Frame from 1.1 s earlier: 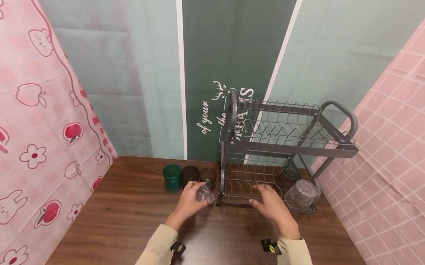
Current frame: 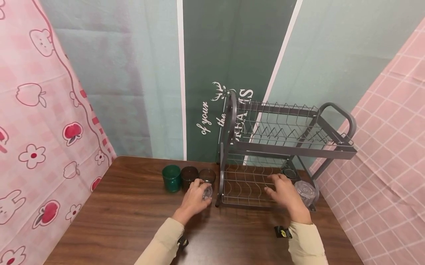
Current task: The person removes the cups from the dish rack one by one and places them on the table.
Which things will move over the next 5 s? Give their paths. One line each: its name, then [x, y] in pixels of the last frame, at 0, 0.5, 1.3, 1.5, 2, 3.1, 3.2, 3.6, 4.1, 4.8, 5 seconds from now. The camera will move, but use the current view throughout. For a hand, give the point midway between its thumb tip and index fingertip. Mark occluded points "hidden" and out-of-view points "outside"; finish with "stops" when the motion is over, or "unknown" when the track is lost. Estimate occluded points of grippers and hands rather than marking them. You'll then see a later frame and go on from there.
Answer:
large clear faceted glass: [305, 194] [305, 194] [305, 194] [295, 197] [295, 196] [285, 193] [283, 193] [276, 196] [266, 199] [254, 201] [254, 200]
left hand: [214, 194] [216, 194] [217, 195] [218, 195] [217, 196] [216, 197] [217, 198] [219, 199] [221, 200] stops
right hand: [273, 184] [281, 179] [295, 184] [298, 186] [299, 190] [294, 188] [293, 189] [286, 192] [277, 194] [267, 196] [265, 196]

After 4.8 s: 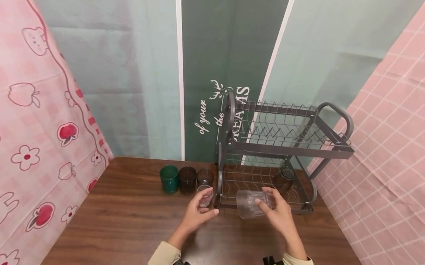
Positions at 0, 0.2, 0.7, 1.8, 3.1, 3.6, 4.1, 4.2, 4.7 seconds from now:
large clear faceted glass: [253, 204] [251, 203] [243, 202] [233, 202] [216, 204] [207, 205] [197, 206] [196, 206] [192, 204]
left hand: [218, 202] [220, 202] [224, 200] [227, 202] [215, 201] [208, 203] [201, 205] stops
right hand: [265, 196] [264, 197] [258, 198] [247, 195] [248, 204] [258, 200] [266, 200] [267, 199] [274, 197]

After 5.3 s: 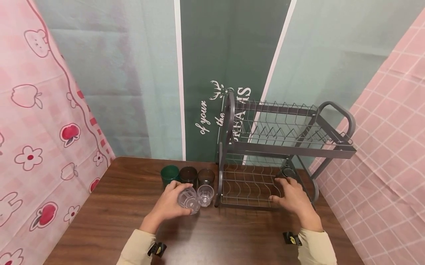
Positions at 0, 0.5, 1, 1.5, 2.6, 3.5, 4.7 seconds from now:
smoky gray faceted glass: [286, 175] [286, 175] [286, 175] [284, 175] [281, 174] [273, 181] [250, 193]
left hand: [196, 201] [195, 199] [195, 198] [195, 198] [194, 194] [193, 197] [208, 199]
right hand: [280, 190] [284, 184] [286, 176] [288, 172] [288, 170] [280, 180] [257, 192]

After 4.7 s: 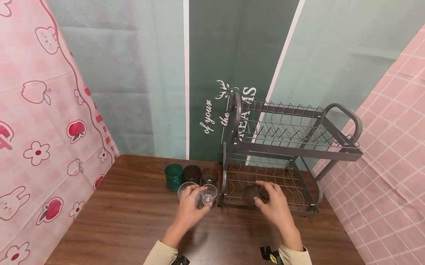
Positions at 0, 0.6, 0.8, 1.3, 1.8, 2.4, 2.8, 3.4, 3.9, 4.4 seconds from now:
smoky gray faceted glass: [256, 194] [247, 195] [243, 195] [234, 196] [224, 200] [218, 199] [213, 197] [199, 193] [186, 192] [175, 189]
left hand: [212, 199] [217, 199] [218, 200] [221, 199] [221, 201] [217, 200] [213, 196] [201, 191] [192, 188] [183, 186]
right hand: [261, 192] [257, 194] [255, 194] [247, 197] [238, 201] [238, 197] [234, 193] [225, 192] [218, 199] [211, 198]

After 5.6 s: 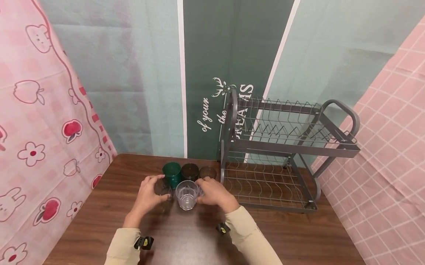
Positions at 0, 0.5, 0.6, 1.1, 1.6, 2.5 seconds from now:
smoky gray faceted glass: [163, 190] [167, 193] [167, 193] [168, 193] [169, 192] [171, 196]
left hand: [169, 188] [172, 191] [173, 191] [174, 190] [175, 192] [178, 196]
right hand: [199, 194] [195, 193] [195, 193] [193, 193] [193, 193] [210, 195]

